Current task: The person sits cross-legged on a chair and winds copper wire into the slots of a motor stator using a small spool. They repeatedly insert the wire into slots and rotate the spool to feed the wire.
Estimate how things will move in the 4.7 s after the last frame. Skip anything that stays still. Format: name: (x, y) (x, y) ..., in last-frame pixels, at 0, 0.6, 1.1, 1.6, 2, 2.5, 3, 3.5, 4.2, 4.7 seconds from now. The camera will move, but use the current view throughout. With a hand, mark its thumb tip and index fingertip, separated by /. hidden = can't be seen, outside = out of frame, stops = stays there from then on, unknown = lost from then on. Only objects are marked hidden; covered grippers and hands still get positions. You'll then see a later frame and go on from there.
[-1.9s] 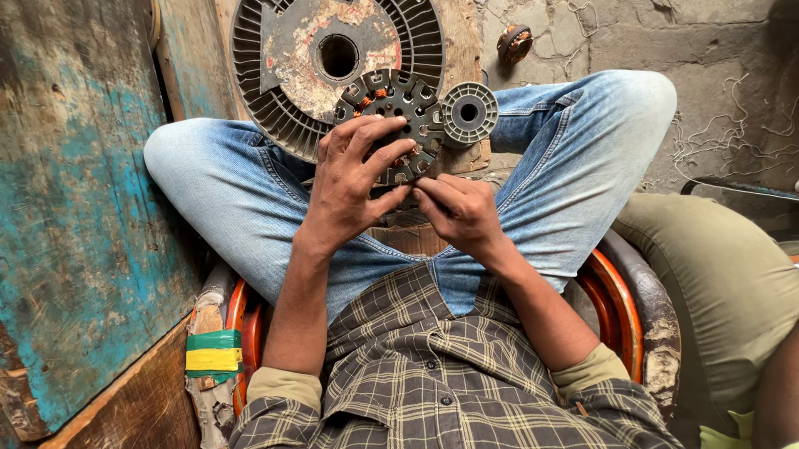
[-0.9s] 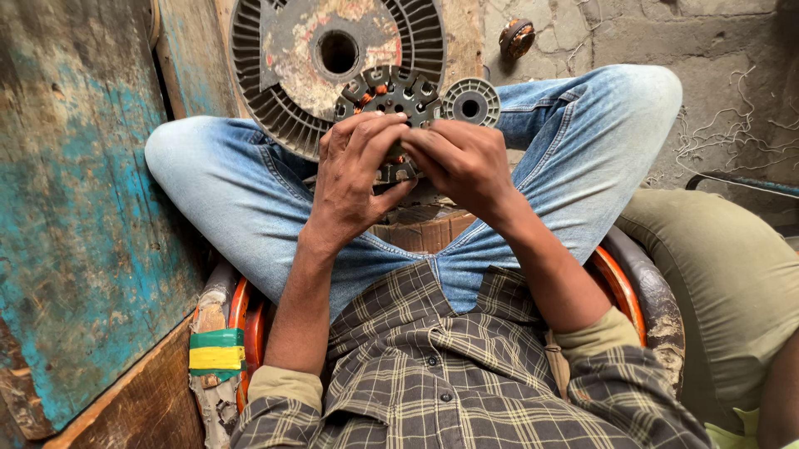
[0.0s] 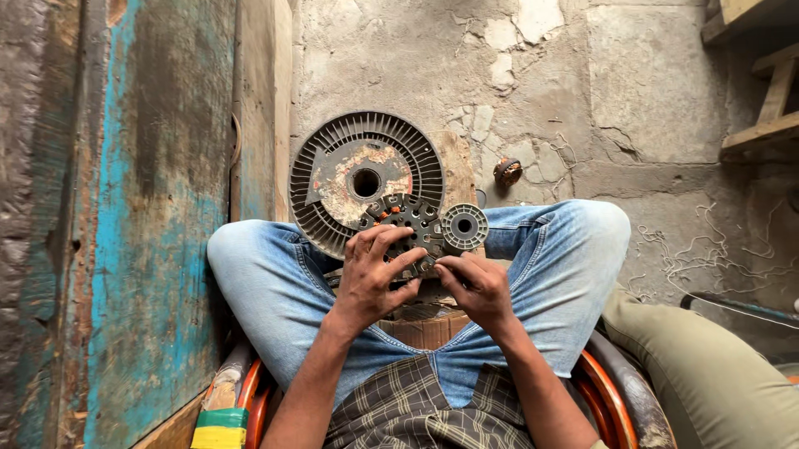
thin copper wire: (436, 263) (438, 260) (424, 282) (415, 231) (439, 252) (425, 270) (419, 276) (432, 237) (425, 270) (423, 265)
right hand: (438, 269)/(440, 262) (440, 267)/(442, 261) (426, 290)/(426, 283) (417, 236)/(422, 231) (439, 256)/(442, 248) (420, 279)/(427, 279) (424, 281)/(424, 275) (434, 243)/(440, 237) (422, 285)/(421, 275) (425, 272)/(428, 265)

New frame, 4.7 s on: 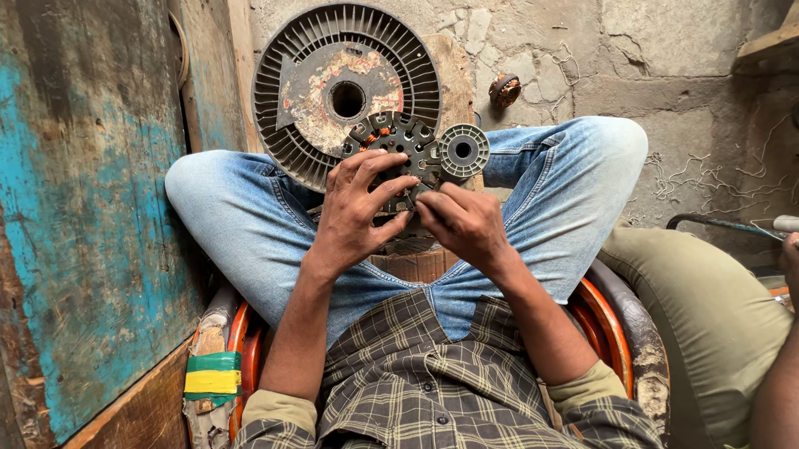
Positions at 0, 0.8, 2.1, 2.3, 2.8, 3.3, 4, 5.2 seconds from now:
thin copper wire: (416, 198) (429, 181) (413, 159) (425, 167) (429, 189) (414, 212) (410, 163) (413, 214)
left hand: (409, 217)/(414, 182) (407, 214)/(414, 181) (410, 215)/(408, 174) (406, 214)/(415, 181) (405, 213)/(412, 181) (408, 216)/(410, 172) (408, 214)/(406, 168) (406, 215)/(412, 181)
right hand: (418, 206)/(421, 198) (432, 186)/(438, 178) (414, 164)/(423, 160) (428, 172)/(433, 166) (431, 197)/(428, 197) (419, 220)/(418, 214) (413, 162)/(426, 158) (420, 218)/(419, 213)

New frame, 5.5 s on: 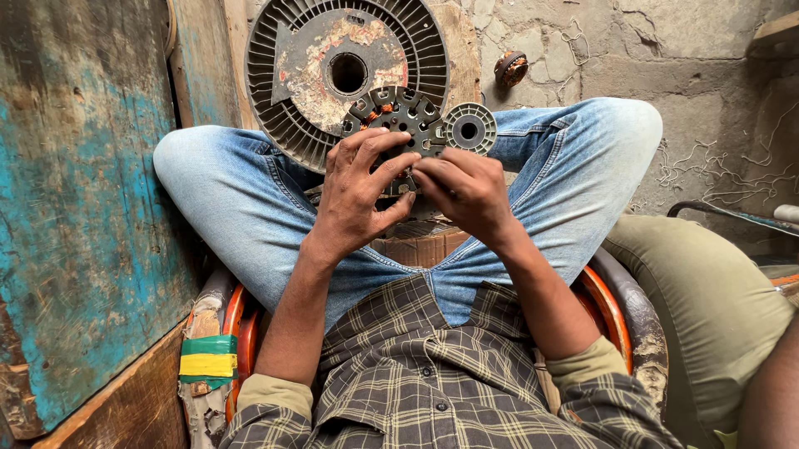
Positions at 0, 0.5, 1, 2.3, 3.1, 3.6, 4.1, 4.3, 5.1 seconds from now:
thin copper wire: (413, 167) (431, 156) (429, 178) (440, 170) (416, 163) (433, 163) (427, 156) (426, 146) (433, 175)
left hand: (412, 201)/(415, 158) (414, 197)/(419, 161) (415, 198)/(417, 160) (412, 198)/(418, 161) (420, 208)/(358, 113) (416, 198)/(409, 163) (417, 198)/(410, 164) (416, 198)/(411, 169) (419, 195)/(415, 161)
right hand: (417, 171)/(422, 165) (435, 158)/(445, 151) (428, 184)/(433, 181) (443, 182)/(442, 172) (417, 164)/(423, 161) (433, 165)/(442, 161) (432, 157)/(440, 154) (428, 147)/(437, 143) (433, 182)/(431, 174)

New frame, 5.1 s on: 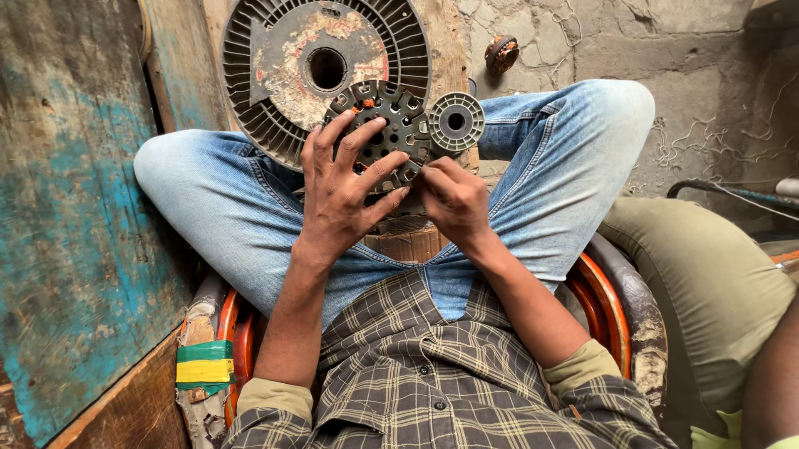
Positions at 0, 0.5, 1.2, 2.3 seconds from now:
thin copper wire: (421, 172) (403, 200) (396, 158) (433, 86)
left hand: (406, 194)/(401, 159) (395, 201)/(394, 147) (400, 184)/(390, 152) (393, 161)/(388, 160)
right hand: (421, 180)/(418, 171) (409, 208)/(410, 197) (400, 175)/(398, 154) (438, 91)/(440, 88)

